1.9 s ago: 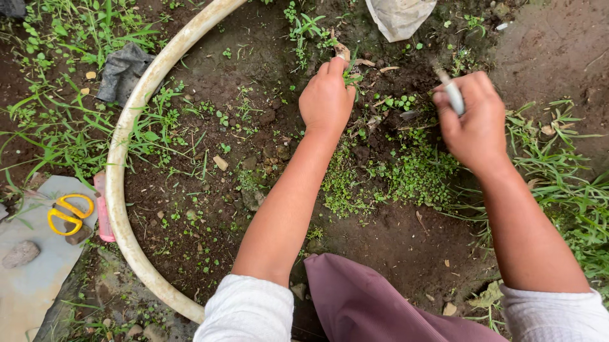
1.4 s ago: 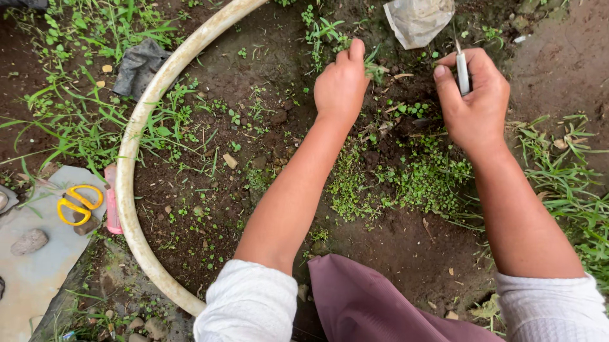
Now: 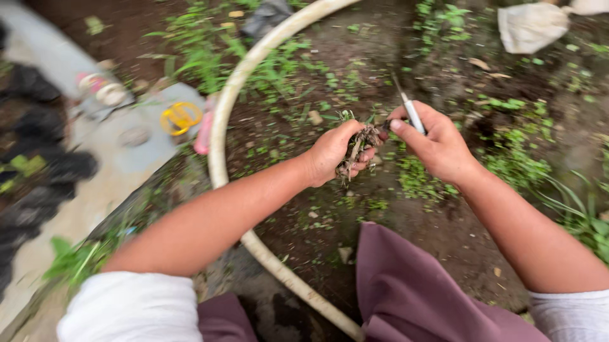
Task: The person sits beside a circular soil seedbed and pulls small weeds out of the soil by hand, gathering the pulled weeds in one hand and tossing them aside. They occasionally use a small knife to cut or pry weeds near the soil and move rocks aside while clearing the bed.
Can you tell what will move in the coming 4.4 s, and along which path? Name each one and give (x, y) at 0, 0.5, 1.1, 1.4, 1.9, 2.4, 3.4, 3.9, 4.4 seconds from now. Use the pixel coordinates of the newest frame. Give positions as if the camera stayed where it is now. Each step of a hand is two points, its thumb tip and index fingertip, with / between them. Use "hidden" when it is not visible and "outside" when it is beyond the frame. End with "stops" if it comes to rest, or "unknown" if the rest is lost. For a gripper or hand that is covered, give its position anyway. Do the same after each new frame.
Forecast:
small white utility knife with blue end: (409, 108) (62, 238) (20, 264) (117, 197) (458, 143) (406, 190) (475, 161) (426, 155) (397, 181)
clump of weeds with muddy roots: (360, 147) (138, 226) (65, 258) hidden hidden hidden hidden hidden hidden
handful of tiny green weeds: hidden hidden hidden hidden hidden hidden (426, 157) (380, 162) (367, 148)
left hand: (364, 124)/(380, 143) (122, 217)/(144, 221) (92, 267)/(85, 248) (157, 220)/(153, 185) (343, 178)/(344, 169) (366, 147)/(360, 130) (424, 136)/(424, 132) (369, 153)/(382, 154) (359, 142)/(361, 148)
right hand: (396, 128)/(394, 125) (151, 212)/(157, 206) (90, 236)/(115, 228) (196, 167)/(188, 151) (453, 147)/(447, 139) (411, 201)/(408, 186) (449, 172)/(453, 174) (398, 177)/(401, 160) (400, 147)/(404, 128)

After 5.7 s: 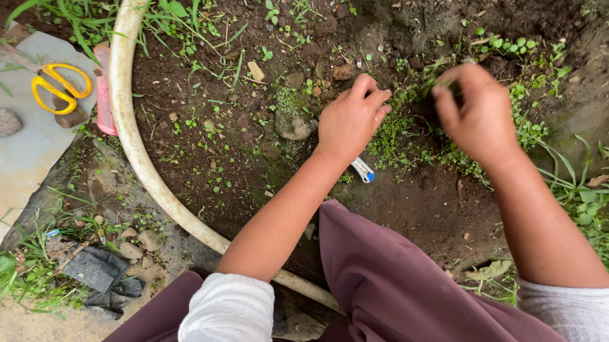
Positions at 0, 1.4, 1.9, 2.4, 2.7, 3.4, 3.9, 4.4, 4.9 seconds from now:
handful of tiny green weeds: hidden (339, 130) (340, 120) (341, 111) (347, 123) (318, 118) (361, 121) (363, 116) (366, 131)
left hand: (387, 110)/(385, 96) (355, 123)/(347, 117) (376, 137)/(375, 132) (361, 102)/(359, 97) (343, 106)/(350, 107) (310, 97)/(325, 104) (349, 96)/(361, 97) (352, 100)/(361, 98) (352, 100)/(365, 102)
right hand: (439, 90)/(442, 83) (392, 150)/(399, 140) (389, 157)/(393, 150) (385, 148)/(388, 138) (397, 123)/(404, 115) (382, 134)/(370, 115) (384, 122)/(380, 106) (441, 74)/(439, 65) (394, 129)/(393, 117)

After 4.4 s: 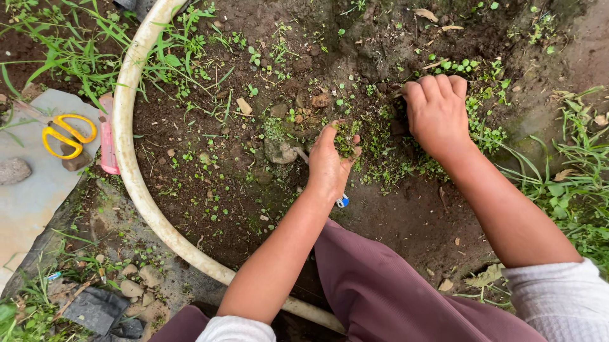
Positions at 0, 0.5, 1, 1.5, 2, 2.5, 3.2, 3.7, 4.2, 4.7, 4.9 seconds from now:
handful of tiny green weeds: (345, 139) (351, 152) (332, 140) (329, 141) (381, 152) (407, 147) (396, 148) (397, 158) (399, 156) (396, 157) (413, 158)
left hand: (334, 126)/(342, 124) (334, 126)/(347, 127) (314, 121)/(325, 117) (311, 125)/(322, 123) (370, 130)/(378, 133) (411, 130)/(409, 139) (398, 129)/(399, 136) (397, 142)/(399, 150) (412, 148)/(410, 150) (407, 146)/(406, 149) (408, 137)/(417, 140)
right hand: (409, 96)/(406, 89) (373, 147)/(369, 137) (413, 96)/(412, 97) (384, 122)/(378, 117) (419, 158)/(425, 141) (458, 143)/(466, 138) (425, 160)/(441, 146) (421, 165)/(429, 159) (432, 175)/(448, 157) (439, 162)/(445, 155) (444, 151)/(452, 142)

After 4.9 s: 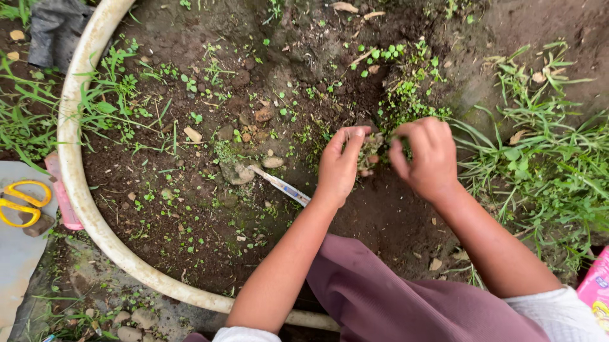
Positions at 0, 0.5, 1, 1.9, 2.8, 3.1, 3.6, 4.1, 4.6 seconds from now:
handful of tiny green weeds: (369, 150) (348, 108) (367, 80) (400, 101) (342, 111) (371, 134) (354, 138) (351, 140) (362, 137)
left hand: (358, 131)/(370, 132) (350, 84)/(353, 94) (394, 73)/(380, 63) (407, 91)/(405, 77) (358, 95)/(359, 99) (366, 107)/(372, 109) (353, 114)/(354, 119) (352, 112)/(358, 119) (359, 113)/(372, 119)
right hand: (397, 138)/(400, 129) (391, 62)/(396, 47) (434, 51)/(439, 49) (422, 75)/(426, 69) (424, 63)/(428, 63) (390, 128)/(390, 121) (412, 87)/(417, 71) (465, 41)/(468, 42) (362, 162)/(361, 152)

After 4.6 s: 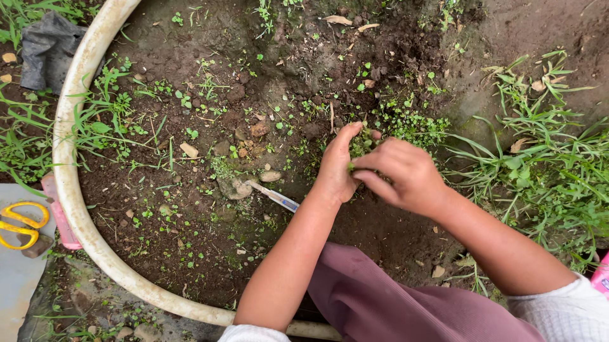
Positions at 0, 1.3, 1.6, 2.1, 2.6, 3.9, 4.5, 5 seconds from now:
handful of tiny green weeds: (361, 147) (348, 129) (315, 149) (340, 156) (386, 144) (318, 168) (319, 167) (331, 170)
left hand: (357, 123)/(370, 129) (340, 114)/(364, 119) (308, 123)/(312, 129) (346, 136)/(344, 138) (395, 144)/(390, 138) (330, 158)/(329, 161) (332, 168)/(318, 146) (333, 162)/(328, 157)
right hand: (361, 175)/(360, 165) (354, 174)/(338, 160) (406, 110)/(407, 89) (454, 101)/(458, 98) (430, 136)/(436, 135) (390, 140)/(391, 136) (348, 174)/(344, 167) (364, 182)/(363, 167)

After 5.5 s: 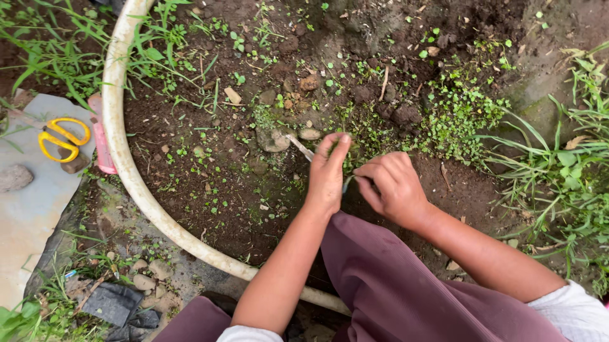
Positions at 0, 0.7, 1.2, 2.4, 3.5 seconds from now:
handful of tiny green weeds: (335, 150) (342, 84) (350, 85) (158, 148) hidden
thin pale twig: (384, 83) (384, 83) (367, 71) (143, 146) hidden
left hand: (344, 138)/(348, 139) (334, 91)/(340, 71) (341, 83)/(339, 79) (167, 140)/(184, 142) (261, 156)/(253, 152)
right hand: (360, 179)/(361, 170) (397, 58)/(398, 56) (384, 72)/(384, 66) (170, 183)/(148, 157) (311, 176)/(308, 164)

